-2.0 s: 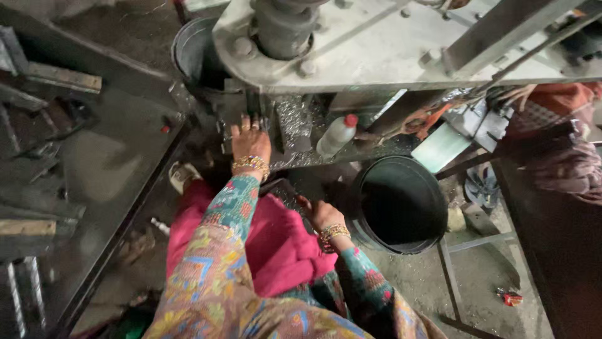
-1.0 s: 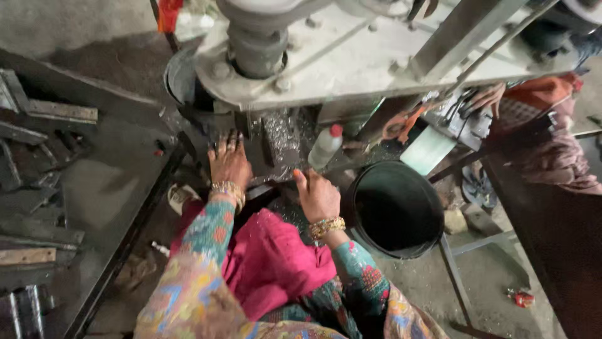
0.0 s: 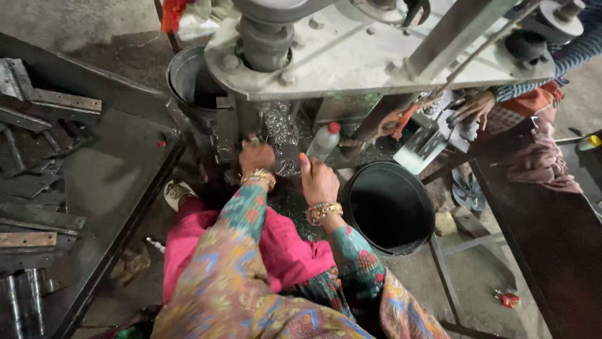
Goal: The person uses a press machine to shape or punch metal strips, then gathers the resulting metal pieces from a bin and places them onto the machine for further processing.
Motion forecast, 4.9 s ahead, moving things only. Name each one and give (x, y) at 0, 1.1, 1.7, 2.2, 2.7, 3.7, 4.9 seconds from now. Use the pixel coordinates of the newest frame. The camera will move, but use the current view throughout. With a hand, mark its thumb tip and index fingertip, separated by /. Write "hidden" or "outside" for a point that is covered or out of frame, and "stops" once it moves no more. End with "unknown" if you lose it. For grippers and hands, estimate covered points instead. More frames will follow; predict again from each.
metal press lever handle: (295, 179) (286, 204) (286, 202) (283, 193) (294, 201) (297, 187) (300, 205)
dark steel hinge: (250, 132) (243, 136) (243, 124) (245, 117) (235, 118) (254, 121) hidden
dark steel hinge: hidden hidden hidden hidden hidden (82, 190) (249, 146)
left hand: (265, 149)/(264, 144) (253, 155)/(250, 153) (253, 149)/(251, 151) (250, 136)/(248, 139) (248, 140)/(248, 137) (99, 206)/(77, 193) (256, 162)/(254, 155)
right hand: (301, 157)/(307, 169) (294, 206)/(308, 216) (292, 200)/(304, 213) (287, 193)/(306, 209) (300, 209)/(310, 214) (305, 186)/(314, 185) (302, 218)/(313, 205)

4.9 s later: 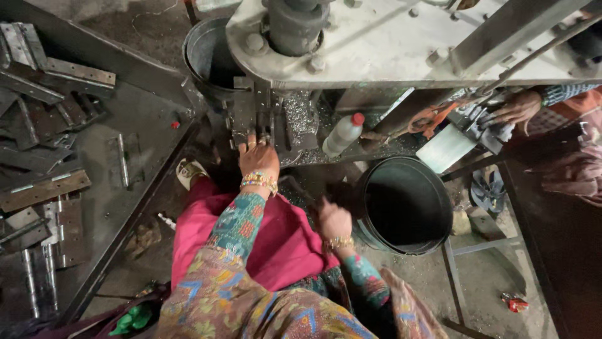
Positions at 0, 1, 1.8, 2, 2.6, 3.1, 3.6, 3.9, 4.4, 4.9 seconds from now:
metal press lever handle: (311, 195) (304, 184) (306, 181) (306, 194) (304, 181) (303, 182) (309, 187) (304, 187) (306, 181) (303, 192)
dark steel hinge: (262, 130) (264, 113) (263, 105) (261, 98) (286, 153) (270, 130) (268, 122) (263, 127) (266, 126) (266, 120)
left hand: (269, 148)/(267, 140) (273, 133)/(270, 126) (266, 124)/(264, 124) (265, 115)/(263, 109) (270, 170)/(273, 158) (273, 158)/(271, 151) (274, 140)/(272, 142) (269, 151)/(268, 152) stops
right hand: (312, 208)/(324, 196) (314, 193)/(323, 191) (319, 195)/(323, 199) (315, 206)/(323, 197) (306, 191)/(318, 189) (313, 187)/(318, 186) (313, 196)/(324, 197) (308, 197)/(318, 198) (310, 196)/(321, 197) (308, 204)/(321, 205)

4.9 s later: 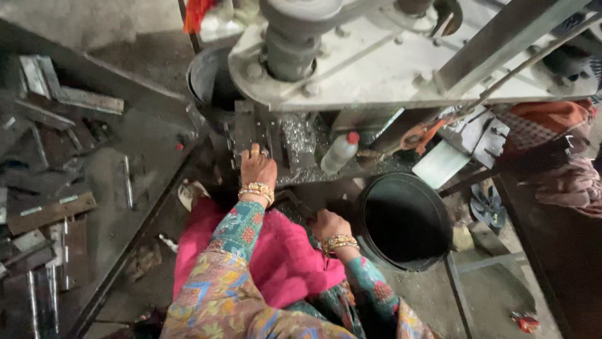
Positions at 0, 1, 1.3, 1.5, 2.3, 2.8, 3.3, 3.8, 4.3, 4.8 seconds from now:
metal press lever handle: (303, 205) (305, 209) (306, 194) (299, 195) (299, 198) (305, 213) stops
dark steel hinge: (263, 137) (253, 125) (264, 124) (264, 124) hidden hidden hidden hidden hidden hidden
dark steel hinge: (129, 182) (129, 182) (129, 182) (117, 181) (252, 152) (255, 144) (256, 139) (258, 139) (260, 126) (261, 124)
left hand: (270, 163)/(267, 164) (265, 143)/(265, 138) (177, 181)/(161, 181) (137, 186)/(118, 183) (265, 162)/(263, 158) (267, 165)/(266, 160) (267, 160)/(265, 160) (264, 163)/(262, 158) (271, 150)/(268, 151) (262, 143)/(259, 141)
right hand: (307, 217)/(321, 217) (314, 218)/(325, 220) (315, 194)/(327, 189) (306, 194)/(321, 190) (302, 206)/(317, 202) (312, 227)/(322, 224) (308, 223)/(321, 223) (305, 222)/(318, 224) (309, 226)/(319, 225) (308, 218)/(322, 218)

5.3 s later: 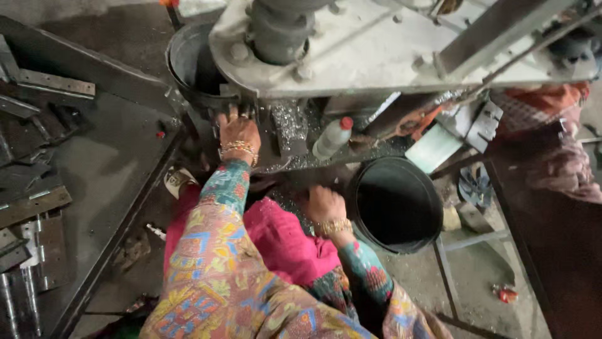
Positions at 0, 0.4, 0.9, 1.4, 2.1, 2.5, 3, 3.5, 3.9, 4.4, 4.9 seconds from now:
metal press lever handle: (297, 189) (295, 179) (290, 177) (301, 197) (295, 195) (297, 197) (296, 202) (296, 181) (300, 189) (286, 179) (290, 187)
dark steel hinge: (246, 109) (261, 160) (248, 146) (257, 131) (251, 126) (251, 116) (248, 117) hidden hidden hidden hidden
long rusty brown hinge: (32, 206) (32, 206) (32, 206) (32, 206) (32, 206) (32, 206) (32, 206) (32, 206) (55, 213) (227, 146) (249, 141)
left hand: (251, 133)/(251, 125) (261, 174)/(266, 160) (257, 168)/(254, 159) (264, 156)/(261, 152) (261, 153)/(259, 155) (259, 142)/(258, 145) (254, 142)/(250, 142) (189, 162)/(188, 164) (70, 211)/(69, 209) (217, 151)/(216, 139) (260, 164)/(260, 156)
right hand: (301, 200)/(313, 197) (305, 168)/(313, 168) (295, 175)/(308, 176) (304, 216)/(315, 219) (304, 203)/(316, 203) (304, 213)/(314, 210) (305, 215)/(313, 216) (299, 184)/(315, 182) (305, 189)/(321, 187) (293, 177)/(308, 183) (294, 193)/(310, 194)

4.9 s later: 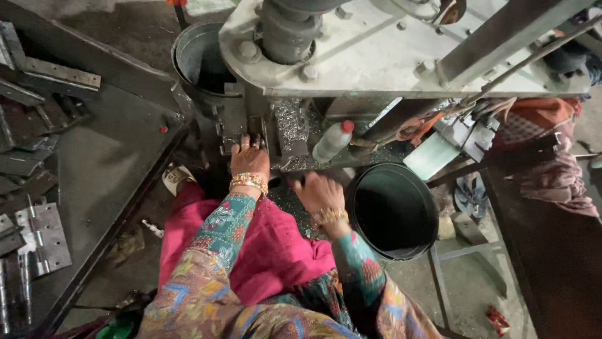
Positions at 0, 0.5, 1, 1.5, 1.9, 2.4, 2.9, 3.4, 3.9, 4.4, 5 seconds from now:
metal press lever handle: (292, 182) (296, 196) (296, 195) (297, 194) (299, 195) (299, 204) (292, 179) (296, 176) (295, 196) stops
long rusty brown hinge: (256, 132) (254, 133) (248, 121) (253, 111) (253, 107) (252, 101) (267, 143) (259, 126) (251, 125) (256, 120) (249, 122)
left hand: (263, 157)/(264, 148) (265, 157)/(260, 154) (264, 148)/(259, 151) (265, 135)/(260, 128) (264, 134)/(260, 132) (259, 123)/(256, 117) (264, 169)/(260, 150) (270, 145)/(268, 145) (259, 148)/(258, 147) (269, 144)/(264, 145) (262, 144)/(260, 142)
right hand: (295, 188)/(310, 190) (303, 201)/(312, 204) (299, 198)/(309, 200) (301, 197)/(312, 203) (300, 204)/(313, 205) (304, 211)/(315, 208) (295, 177)/(310, 186) (302, 176)/(309, 178) (306, 205)/(315, 207) (301, 202)/(316, 204) (301, 201)/(314, 206)

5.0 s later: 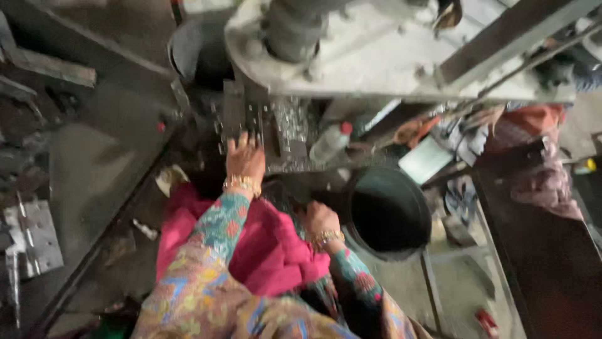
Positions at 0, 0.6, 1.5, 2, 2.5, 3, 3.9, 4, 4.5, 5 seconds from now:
metal press lever handle: (296, 199) (295, 198) (291, 199) (288, 192) (289, 191) (294, 184) (295, 183) (301, 183) stops
long rusty brown hinge: (252, 122) (257, 124) (257, 118) (262, 111) (259, 111) (258, 107) hidden hidden hidden hidden
silver steel hinge: (34, 237) (34, 237) (34, 237) (34, 237) (34, 237) (34, 237) (26, 220) (16, 229) (31, 185) (71, 184)
left hand: (262, 146)/(260, 144) (263, 152)/(258, 151) (262, 143)/(259, 133) (260, 135)/(259, 135) (258, 137)/(255, 133) (262, 141)/(259, 137) (58, 225)/(56, 229) (42, 235)/(35, 233) (88, 180)/(87, 182) (68, 186)/(67, 184)
right hand: (298, 205)/(311, 209) (297, 206)/(310, 209) (293, 204)/(308, 207) (298, 197)/(314, 202) (298, 199)/(311, 205) (303, 184)/(317, 188) (300, 197)/(308, 192) (300, 225)/(306, 215) (298, 265)/(298, 261) (308, 277)/(305, 269)

